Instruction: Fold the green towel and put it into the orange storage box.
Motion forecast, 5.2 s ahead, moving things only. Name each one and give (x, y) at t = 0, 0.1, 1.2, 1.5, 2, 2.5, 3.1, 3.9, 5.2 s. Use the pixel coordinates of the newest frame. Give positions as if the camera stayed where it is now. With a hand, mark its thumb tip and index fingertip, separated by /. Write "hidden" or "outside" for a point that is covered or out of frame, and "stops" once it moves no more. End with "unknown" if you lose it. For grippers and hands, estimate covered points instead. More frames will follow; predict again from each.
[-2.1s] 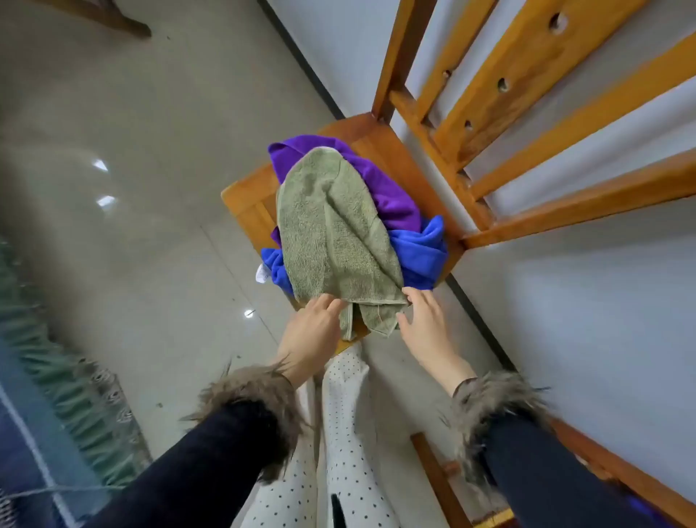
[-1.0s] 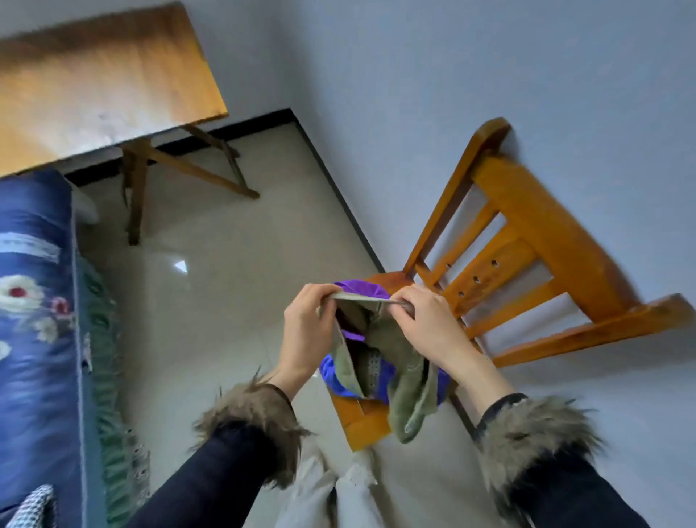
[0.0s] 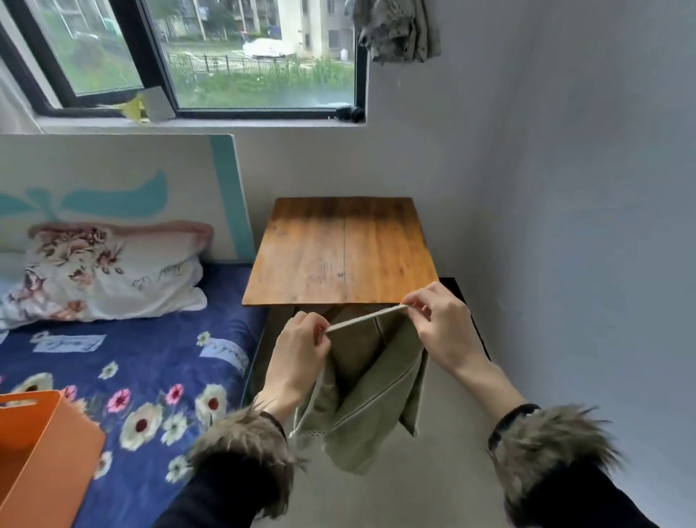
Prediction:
green towel: (364, 383) (361, 358) (347, 190) (337, 234) (338, 258) (344, 258) (342, 246) (334, 248) (328, 245)
left hand: (321, 335)/(327, 330) (310, 311)/(315, 307) (305, 171)/(307, 172) (314, 236)/(315, 237) (315, 245)/(317, 237) (308, 254)/(309, 246) (276, 239)/(268, 239) (266, 241)/(264, 241) (273, 225)/(268, 219)
right hand: (405, 306)/(402, 305) (396, 276)/(393, 275) (374, 167)/(371, 171) (363, 232)/(361, 236) (338, 242)/(337, 237) (346, 247)/(351, 233) (305, 240)/(305, 232) stops

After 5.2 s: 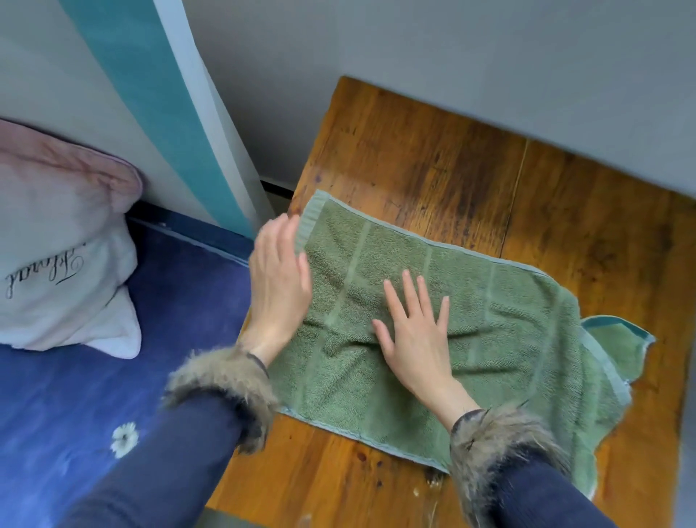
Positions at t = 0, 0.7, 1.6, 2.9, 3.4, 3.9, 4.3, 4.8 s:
green towel: (435, 337) (408, 346) (461, 367) (491, 384) (551, 408) (521, 400) (506, 400) (386, 388)
left hand: (300, 249)/(292, 216) (348, 335)/(344, 291) (544, 417)/(553, 362) (618, 482)/(596, 467) outside (676, 486)/(673, 491) (551, 431)/(570, 435) (305, 392)/(307, 395)
right hand: (374, 316)/(388, 278) (386, 353)/(406, 303) (635, 419)/(642, 427) outside/(680, 387) outside outside (649, 320)/(646, 310) (440, 238)/(431, 226)

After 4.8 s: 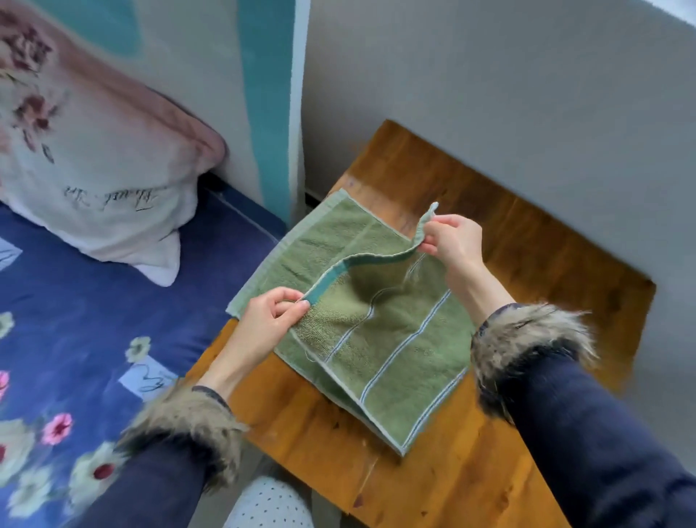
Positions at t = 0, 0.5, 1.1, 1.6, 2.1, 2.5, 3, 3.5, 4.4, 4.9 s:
green towel: (364, 321) (337, 312) (345, 307) (344, 306) (344, 295) (401, 293) (534, 369) (577, 379) (662, 238) (497, 357)
left hand: (309, 302)/(311, 303) (249, 296)/(248, 302) (254, 296)/(250, 300) (254, 294)/(250, 297) (252, 261)/(250, 266) (300, 199)/(303, 204) (407, 204)/(410, 213) (442, 214)/(460, 226) (552, 51)/(557, 54) (372, 336)/(382, 343)
right hand: (427, 232)/(423, 223) (352, 210)/(345, 205) (352, 197)/(350, 195) (337, 196)/(339, 200) (392, 199)/(392, 200) (553, 261)/(561, 264) outside outside outside (606, 462)/(588, 452)

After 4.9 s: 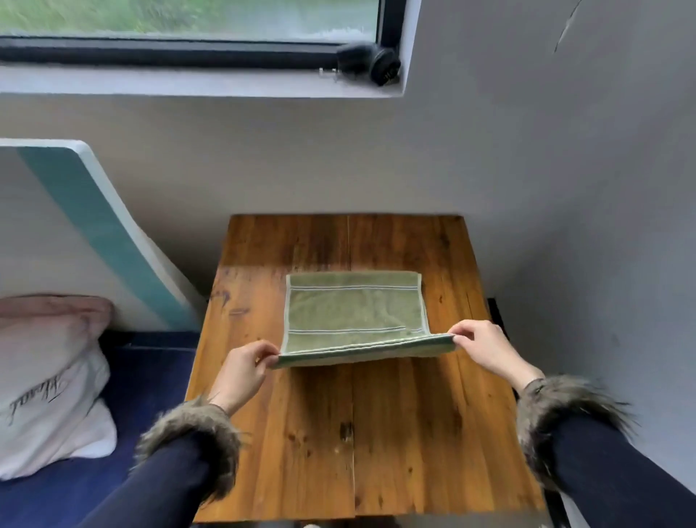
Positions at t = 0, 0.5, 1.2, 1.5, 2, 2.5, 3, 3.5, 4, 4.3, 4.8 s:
green towel: (357, 318) (361, 365) (359, 329) (358, 335) (358, 333) (358, 331) (359, 330) (360, 332) (363, 329) (383, 323) (399, 329)
left hand: (274, 360)/(280, 359) (280, 415)/(281, 419) (296, 291)/(296, 294) (301, 292)/(299, 295) (300, 289)/(297, 292) (356, 335)/(356, 317) (292, 319)/(286, 305) (300, 316)/(294, 323) (312, 315)/(312, 307) (357, 301)/(355, 288) (426, 321)/(423, 308)
right hand: (455, 336)/(446, 338) (455, 407)/(450, 411) (432, 298)/(427, 298) (427, 300)/(425, 301) (429, 299)/(428, 301) (369, 331)/(373, 312) (368, 323)/(376, 301) (343, 332)/(350, 310) (343, 330)/(349, 305) (404, 333)/(404, 317) (444, 348)/(433, 350)

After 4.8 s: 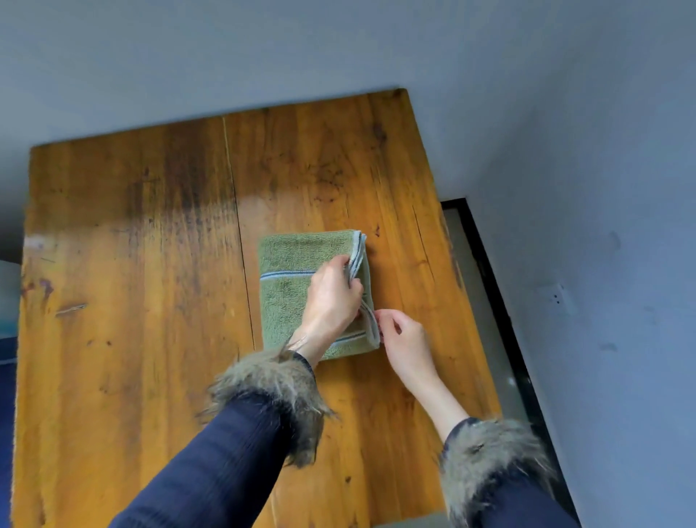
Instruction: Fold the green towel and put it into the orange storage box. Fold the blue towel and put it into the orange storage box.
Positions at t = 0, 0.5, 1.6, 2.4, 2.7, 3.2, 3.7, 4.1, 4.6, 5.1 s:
green towel: (313, 294) (317, 296) (317, 298) (216, 466) outside outside hidden outside outside outside
left hand: (351, 276)/(348, 254) (301, 290)/(315, 269) (260, 291)/(249, 284) (163, 479)/(166, 466) outside unknown
right hand: (382, 310)/(368, 314) (361, 300)/(363, 276) (359, 285)/(374, 282) (248, 422)/(253, 418) outside outside unknown

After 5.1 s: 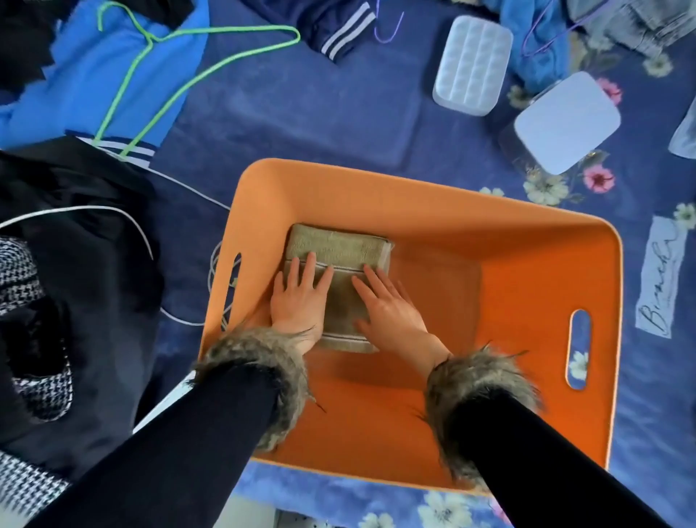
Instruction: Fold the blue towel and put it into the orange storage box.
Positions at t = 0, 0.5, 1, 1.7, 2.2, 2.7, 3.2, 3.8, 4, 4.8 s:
green towel: (337, 288) (322, 298) (322, 298) hidden hidden hidden hidden hidden hidden hidden
left hand: (316, 313)/(327, 261) outside/(32, 521) unknown
right hand: (354, 315)/(354, 271) (203, 508)/(195, 450) unknown

